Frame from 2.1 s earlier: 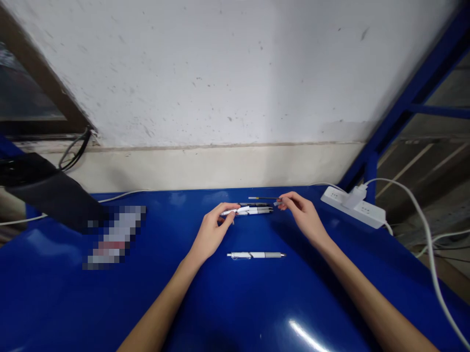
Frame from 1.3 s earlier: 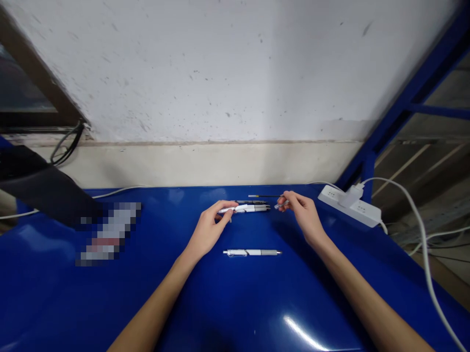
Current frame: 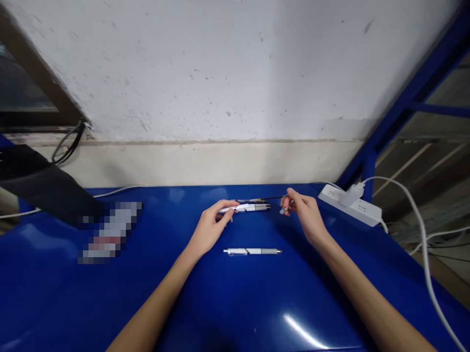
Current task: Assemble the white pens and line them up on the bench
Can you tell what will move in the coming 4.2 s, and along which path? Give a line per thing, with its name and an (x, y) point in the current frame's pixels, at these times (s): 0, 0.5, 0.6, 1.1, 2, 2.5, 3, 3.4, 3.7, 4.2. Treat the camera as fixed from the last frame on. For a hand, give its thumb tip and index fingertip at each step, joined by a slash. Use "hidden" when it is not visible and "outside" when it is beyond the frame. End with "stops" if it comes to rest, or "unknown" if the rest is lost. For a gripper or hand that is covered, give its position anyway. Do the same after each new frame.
white pen: (234, 208) (232, 206) (232, 206) (230, 202) (240, 210) (236, 206) (237, 207) (248, 210) stops
thin black ink refill: (267, 198) (261, 191) (261, 192) (259, 198) (261, 206) (257, 202) (258, 203) hidden hidden hidden
grey pen grip section: (284, 209) (279, 207) (280, 208) (279, 210) (271, 221) (279, 198) (276, 200) (267, 208) hidden hidden
left hand: (234, 210)/(240, 206) (232, 207)/(238, 205) (232, 207)/(237, 204) (229, 203)/(234, 200) (239, 212)/(246, 207) (235, 208)/(241, 204) (237, 210)/(243, 205) (241, 213)/(247, 208) stops
right hand: (287, 187)/(284, 209) (280, 192)/(278, 201) (279, 193)/(276, 200) (277, 196)/(274, 201) (269, 200)/(263, 217) (278, 196)/(277, 193) (272, 200)/(272, 197) (261, 211)/(262, 210) (266, 203)/(261, 208) (266, 205)/(263, 204)

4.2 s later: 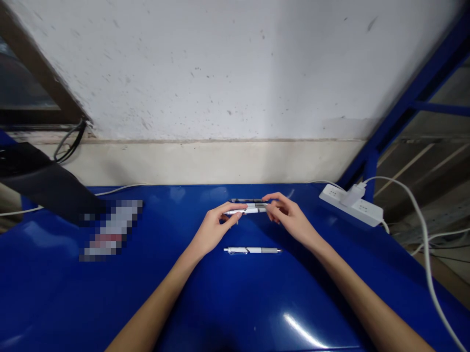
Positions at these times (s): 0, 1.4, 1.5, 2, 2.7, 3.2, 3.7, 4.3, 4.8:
white pen: (248, 211) (241, 207) (239, 210) (229, 235) (283, 211) (288, 207) (286, 208) (286, 208) (274, 212)
left hand: (242, 213)/(249, 208) (236, 202)/(233, 200) (234, 200)/(233, 198) (246, 214)/(246, 227) (227, 197)/(237, 209) (228, 197)/(237, 209) (229, 198)/(237, 210) (230, 198)/(238, 210) (238, 206)/(241, 202)
right hand: (267, 204)/(263, 203) (259, 210)/(253, 209) (254, 216)/(247, 213) (250, 212)/(245, 211) (301, 185)/(303, 190) (310, 184)/(306, 186) (310, 185)/(307, 187) (311, 183)/(305, 189) (270, 202)/(265, 196)

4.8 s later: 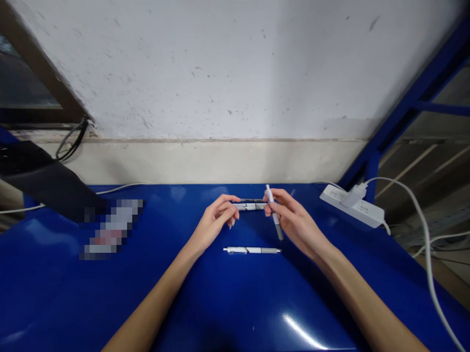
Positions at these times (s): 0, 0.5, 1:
white pen: (274, 212) (251, 213) (249, 214)
left hand: (238, 206)/(241, 202) (244, 213)/(243, 210) (237, 215)/(236, 215)
right hand: (271, 202)/(266, 196) (265, 206)/(259, 208) (267, 213)/(265, 218)

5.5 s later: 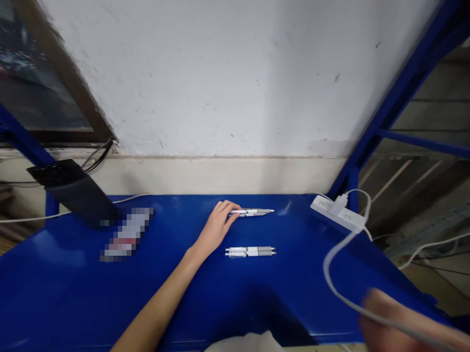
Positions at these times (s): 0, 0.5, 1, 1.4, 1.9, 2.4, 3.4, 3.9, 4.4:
left hand: (239, 213)/(242, 213) (238, 205)/(241, 204) (235, 206)/(239, 204) (235, 207)/(238, 204) (240, 213)/(243, 212) (240, 216)/(241, 221) (240, 217)/(241, 226) (242, 219)/(244, 226) (242, 217)/(248, 218)

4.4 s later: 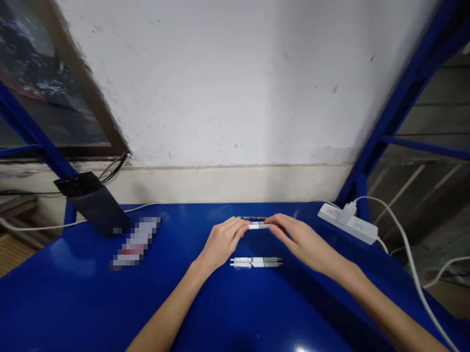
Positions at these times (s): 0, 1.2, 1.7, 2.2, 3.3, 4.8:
white pen: (254, 226) (250, 226) (249, 226) (248, 225) (245, 225) (242, 224)
left hand: (246, 226)/(253, 227) (242, 225)/(243, 236) (242, 226)/(243, 236) (241, 226)/(242, 235) (242, 225)/(245, 233) (242, 228)/(254, 226)
right hand: (271, 227)/(263, 227) (258, 227)/(256, 228) (258, 226)/(256, 227) (258, 226)/(256, 222) (261, 224)/(260, 221) (260, 222)/(260, 229)

